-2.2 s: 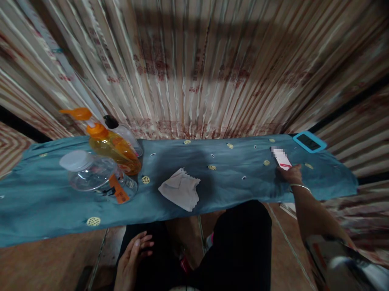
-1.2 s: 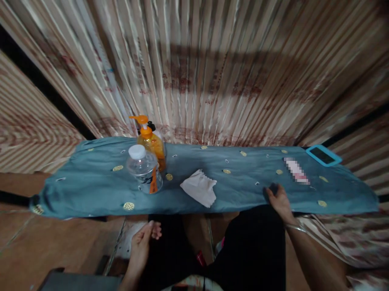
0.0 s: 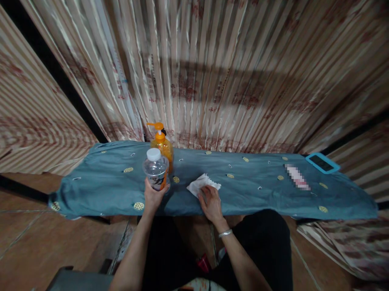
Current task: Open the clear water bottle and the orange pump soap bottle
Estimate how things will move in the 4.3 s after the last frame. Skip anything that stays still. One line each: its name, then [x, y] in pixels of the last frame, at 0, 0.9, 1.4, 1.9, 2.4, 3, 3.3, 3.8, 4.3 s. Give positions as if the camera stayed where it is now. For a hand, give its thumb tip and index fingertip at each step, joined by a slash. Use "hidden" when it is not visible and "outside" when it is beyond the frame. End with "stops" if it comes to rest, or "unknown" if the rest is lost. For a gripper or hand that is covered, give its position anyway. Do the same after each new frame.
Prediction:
white bottle cap: [154, 154] [154, 156] hidden hidden hidden [215, 172] [225, 184] [227, 189] [240, 187]
right hand: [199, 194]/[200, 189] [158, 165]/[165, 149] [135, 157]/[153, 156] [142, 161]/[149, 155] [148, 154]/[149, 156] [212, 178]/[214, 173] [223, 187]/[228, 184] [225, 193]/[230, 187] [237, 191]/[243, 185]

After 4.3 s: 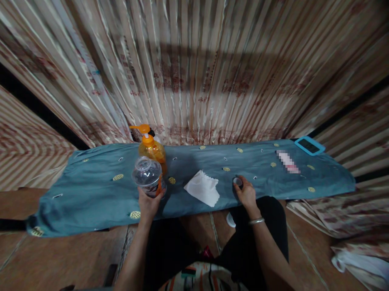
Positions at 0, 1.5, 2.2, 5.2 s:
white bottle cap: [237, 182] [250, 180] stops
orange soap bottle: [153, 153] [168, 159] [209, 178] [201, 175]
orange pump head with tube: [145, 132] [171, 129] [218, 146] [209, 149]
left hand: [165, 189]/[147, 185] [164, 189]/[146, 181] [189, 206]/[193, 203] unknown
right hand: [234, 184]/[239, 177] [168, 143]/[170, 137] [211, 158]/[211, 156] [203, 160]/[202, 152]

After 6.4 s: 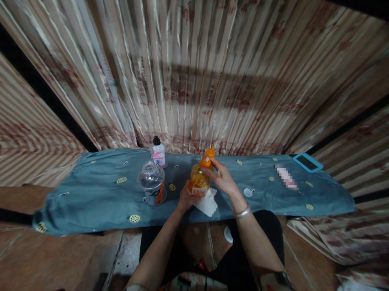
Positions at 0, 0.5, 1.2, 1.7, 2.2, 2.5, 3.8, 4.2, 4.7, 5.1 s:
orange pump head with tube: [208, 157] [211, 158] [224, 126] [266, 130] [270, 150] [238, 167] [243, 178] stops
left hand: [205, 194]/[197, 183] [205, 195]/[197, 184] [204, 194]/[196, 185] [204, 194]/[196, 184] [204, 193]/[196, 185] [204, 193]/[196, 184] [204, 196]/[195, 179] [187, 212]/[178, 199] [165, 195]/[142, 183] [163, 192]/[149, 187]
right hand: [200, 169]/[202, 161] [200, 170]/[204, 161] [213, 142]/[214, 132] [245, 143]/[249, 137] [257, 152]/[263, 144] [243, 170]/[235, 163] [220, 212]/[220, 201] [199, 226]/[196, 213] [161, 209]/[166, 185] [155, 203]/[160, 183]

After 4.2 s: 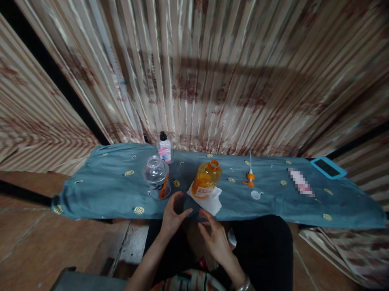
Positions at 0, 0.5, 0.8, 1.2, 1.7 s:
clear plastic water bottle: [157, 178] [157, 176] [157, 175] [161, 190] [189, 217]
left hand: [190, 208]/[181, 195] [169, 190]/[148, 177] [167, 187]/[154, 181] [172, 203]/[161, 195] [204, 238]/[195, 223]
right hand: [201, 224]/[199, 211] [164, 203]/[170, 180] [159, 197]/[165, 178] [161, 215]/[168, 190] [217, 227]/[193, 225]

